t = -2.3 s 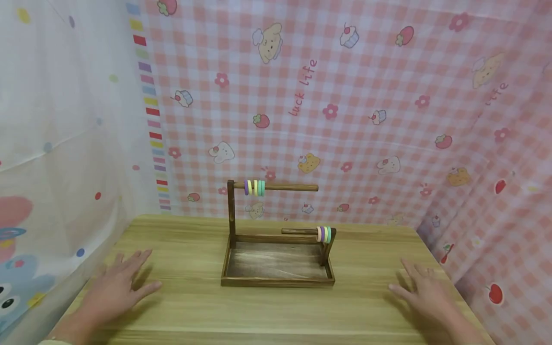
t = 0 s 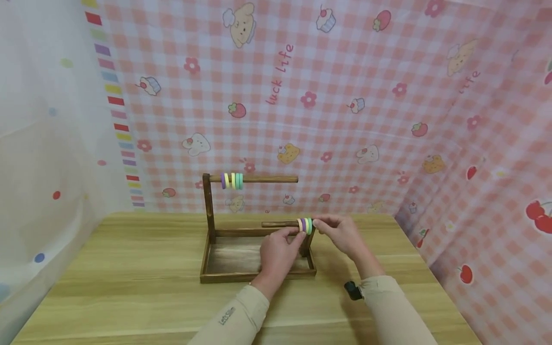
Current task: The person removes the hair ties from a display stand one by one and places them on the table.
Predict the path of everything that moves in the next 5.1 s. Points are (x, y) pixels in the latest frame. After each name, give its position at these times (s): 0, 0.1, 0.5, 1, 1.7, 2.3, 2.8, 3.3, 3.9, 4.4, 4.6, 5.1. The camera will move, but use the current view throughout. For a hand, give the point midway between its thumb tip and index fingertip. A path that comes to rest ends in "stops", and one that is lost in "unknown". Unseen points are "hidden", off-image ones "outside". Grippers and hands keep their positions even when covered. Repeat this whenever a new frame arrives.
peach hair tie: (300, 225) (299, 225) (293, 225) (281, 225) (269, 225) (266, 225) (264, 224) (257, 224) (253, 245) (271, 259) (287, 268) (311, 282)
left hand: (301, 228) (300, 228) (292, 229) (282, 228) (270, 229) (267, 228) (264, 228) (256, 228) (250, 247) (267, 260) (278, 267) (305, 282)

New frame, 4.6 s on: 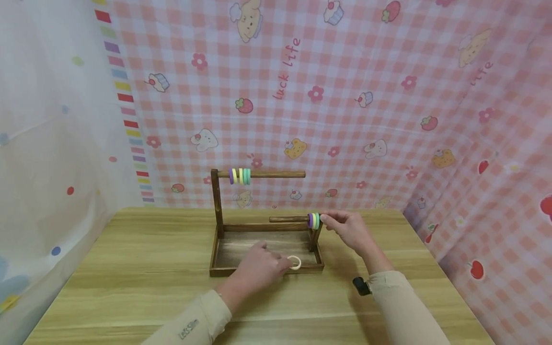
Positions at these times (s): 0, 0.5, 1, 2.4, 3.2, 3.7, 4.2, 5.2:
peach hair tie: (294, 263) (319, 277) (326, 278) (325, 289) stops
purple hair tie: (310, 221) (310, 221) (310, 221) (310, 221) (310, 220) (305, 221) (302, 222) (299, 221)
left hand: (285, 262) (313, 277) (323, 280) (309, 225) (311, 224) (305, 224) (302, 224) (300, 224)

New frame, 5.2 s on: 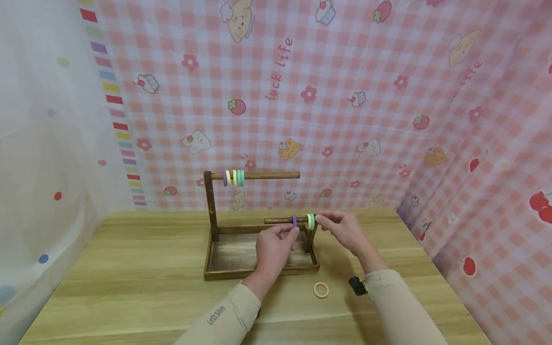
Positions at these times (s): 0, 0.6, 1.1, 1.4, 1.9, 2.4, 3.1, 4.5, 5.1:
purple hair tie: (294, 221) (289, 221) (281, 221) (277, 221) (273, 221) (269, 221) (260, 225) (309, 284) (306, 289)
left hand: (295, 225) (290, 224) (283, 224) (278, 224) (274, 225) (271, 225) (264, 229) (307, 283) (303, 272)

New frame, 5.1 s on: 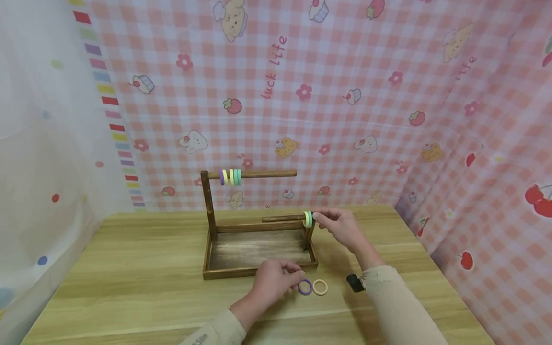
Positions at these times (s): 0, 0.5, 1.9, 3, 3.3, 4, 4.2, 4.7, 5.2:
yellow hair tie: (307, 219) (307, 219) (306, 219) (288, 219) (282, 218) (275, 218) (272, 219) (267, 219) (258, 221)
left hand: (301, 269) (301, 237) (308, 224) (291, 222) (286, 221) (277, 222) (275, 222) (270, 223) (262, 225)

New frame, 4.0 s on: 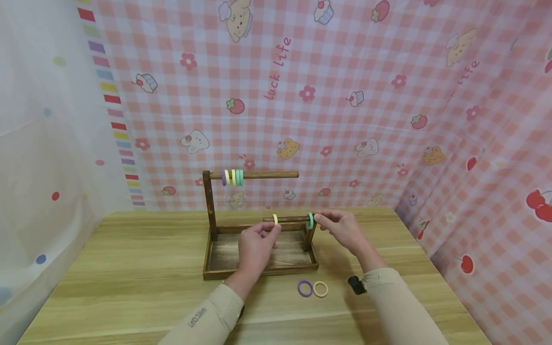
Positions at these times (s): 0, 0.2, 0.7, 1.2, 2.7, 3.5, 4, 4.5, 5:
yellow hair tie: (276, 219) (274, 220) (268, 220) (259, 221) (292, 283) stops
left hand: (278, 223) (277, 223) (271, 224) (264, 226) (290, 288) (289, 288) (291, 285) (303, 248) (311, 224)

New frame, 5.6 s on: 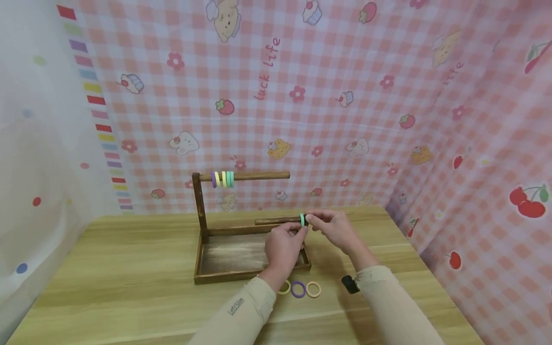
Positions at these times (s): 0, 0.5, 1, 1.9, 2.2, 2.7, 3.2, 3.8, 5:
green hair tie: (303, 220) (298, 220) (290, 220) (272, 221) (259, 222) (251, 226) (254, 248) (262, 276) (265, 286)
left hand: (303, 223) (298, 222) (289, 222) (271, 226) (260, 226) (252, 231) (251, 251) (258, 278) (265, 281)

